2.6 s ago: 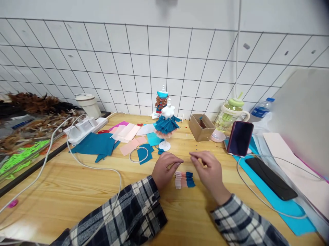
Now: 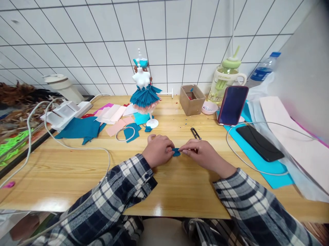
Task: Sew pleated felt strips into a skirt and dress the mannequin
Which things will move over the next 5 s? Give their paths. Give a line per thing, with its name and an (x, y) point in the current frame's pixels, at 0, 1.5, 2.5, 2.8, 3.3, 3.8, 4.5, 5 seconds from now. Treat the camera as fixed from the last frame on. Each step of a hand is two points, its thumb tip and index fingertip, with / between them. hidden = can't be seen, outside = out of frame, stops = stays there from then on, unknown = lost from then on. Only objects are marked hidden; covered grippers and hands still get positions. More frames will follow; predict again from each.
left hand: (173, 151)/(174, 149) (178, 155)/(177, 156) (178, 155)/(176, 156) (178, 154)/(176, 155) (180, 152)/(178, 151) (183, 160)/(181, 148) (177, 150)/(179, 147) (175, 144)/(174, 141)
right hand: (184, 150)/(179, 151) (183, 157)/(176, 157) (181, 155)/(179, 155) (179, 153)/(179, 153) (179, 149)/(181, 144) (180, 149)/(181, 143) (182, 147)/(184, 140) (181, 144)/(179, 135)

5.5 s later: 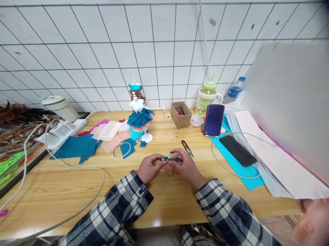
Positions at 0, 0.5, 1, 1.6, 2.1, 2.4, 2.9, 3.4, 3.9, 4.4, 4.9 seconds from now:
pleated teal, pink and white fabric strip: (169, 165) (167, 161) (167, 163) (167, 161) (168, 166) (163, 163) (163, 168) (166, 176) (162, 172) (159, 169) (188, 157)
white mannequin with teal skirt: (139, 118) (139, 118) (139, 118) (139, 118) (139, 118) (139, 118) (139, 118) (145, 132) (153, 150) (159, 160) (150, 149)
left hand: (168, 161)/(166, 159) (161, 157)/(161, 150) (161, 156)/(161, 157) (157, 155)/(157, 151) (156, 160)/(156, 159) (152, 153)/(149, 152) (158, 168)/(160, 164) unknown
right hand: (169, 162)/(170, 154) (170, 164)/(170, 155) (172, 164)/(172, 158) (175, 163)/(174, 157) (174, 165)/(175, 159) (176, 161)/(174, 157) (163, 168)/(162, 167) (177, 167)/(178, 170) (169, 154)/(168, 159) (164, 152)/(163, 156) (185, 147)/(184, 148)

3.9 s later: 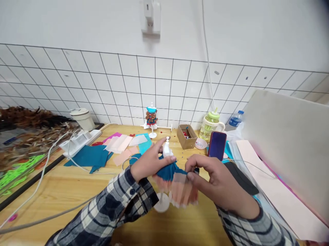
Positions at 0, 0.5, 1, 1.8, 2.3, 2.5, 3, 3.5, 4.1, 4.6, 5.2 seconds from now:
pleated teal, pink and white fabric strip: (184, 189) (179, 186) (195, 179) (188, 179) stops
white mannequin with teal skirt: (167, 168) (171, 178) (166, 167) (168, 150) (162, 152) stops
thin white tape roll: (131, 164) (131, 164) hidden hidden hidden hidden (133, 163) (129, 161) (120, 171) (154, 194) (155, 191)
left hand: (175, 158)/(171, 140) (172, 166)/(174, 155) (174, 159)/(175, 145) (176, 145)/(174, 130) (171, 143)/(166, 129) (163, 143)/(156, 127) (137, 171)/(135, 168) (128, 168)/(129, 169) (127, 176)/(128, 169) (157, 211)/(163, 200) (159, 207)/(165, 197)
right hand: (189, 175)/(189, 179) (183, 172)/(182, 176) (193, 168)/(192, 169) (199, 168)/(193, 165) (201, 167)/(197, 164) (203, 175)/(201, 173) (199, 203)/(195, 198) (183, 211)/(177, 203) (168, 210)/(160, 204) (160, 205)/(159, 196) (163, 202)/(162, 190)

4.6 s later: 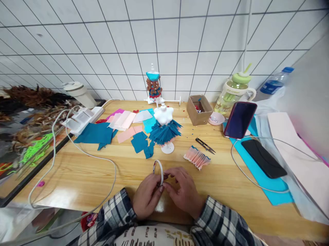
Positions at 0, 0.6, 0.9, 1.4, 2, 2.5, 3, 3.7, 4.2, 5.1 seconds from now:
pleated teal, pink and white fabric strip: (197, 158) (197, 158) (197, 158) (197, 158) (197, 158) (194, 158) (192, 166) (189, 161) (188, 157) (186, 157)
thin white tape roll: (158, 173) (159, 169) (160, 171) (158, 171) (142, 162) (136, 147) stops
left hand: (162, 189)/(168, 178) (164, 185)/(171, 176) (164, 183)/(169, 180) (163, 182)/(167, 180) (139, 168)/(143, 177) (137, 153)/(135, 144) (157, 177)/(162, 173) (187, 168)/(188, 167) (188, 168)/(185, 164) (186, 166)/(187, 160)
right hand: (165, 184)/(163, 176) (168, 180)/(167, 170) (168, 180)/(168, 173) (168, 177)/(165, 174) (187, 174)/(182, 173) (208, 164)/(204, 148) (199, 163)/(207, 148) (199, 162)/(199, 146) (193, 167)/(193, 149) (198, 163)/(197, 159)

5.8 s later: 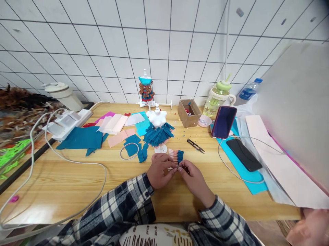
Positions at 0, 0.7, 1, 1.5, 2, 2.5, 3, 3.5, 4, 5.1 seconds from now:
left hand: (177, 169)/(178, 170) (175, 166)/(181, 165) (176, 167)/(182, 166) (175, 167)/(180, 166) (177, 170)/(179, 167) (174, 168)/(174, 169) (172, 166)/(171, 168) (173, 169)/(172, 172) (175, 169)/(177, 170) (171, 170)/(174, 171)
right hand: (180, 168)/(178, 170) (181, 169)/(177, 165) (181, 169)/(177, 166) (181, 168)/(176, 165) (179, 167)/(177, 168) (177, 169)/(175, 169) (176, 169)/(173, 168) (177, 170)/(174, 170) (178, 169)/(177, 170) (192, 108)/(192, 107)

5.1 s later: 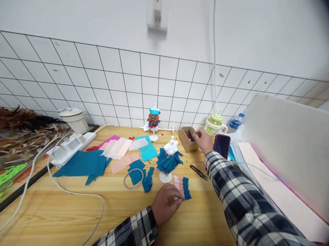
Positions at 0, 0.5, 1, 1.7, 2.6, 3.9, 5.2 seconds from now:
pleated teal, pink and white fabric strip: (182, 187) (182, 187) (182, 187) (182, 187) (183, 199) (183, 202) (184, 202)
left hand: (181, 199)/(184, 201) (176, 191)/(179, 192) (178, 190)/(180, 193) (182, 192)/(185, 184) (184, 189)/(185, 189) (187, 190)/(187, 191) (188, 191)/(189, 191)
right hand: (195, 135)/(195, 134) (197, 159)/(193, 157) (182, 193)/(179, 190) (200, 186)/(198, 186) (195, 190)/(190, 180) (194, 194)/(188, 191) (193, 192)/(189, 188)

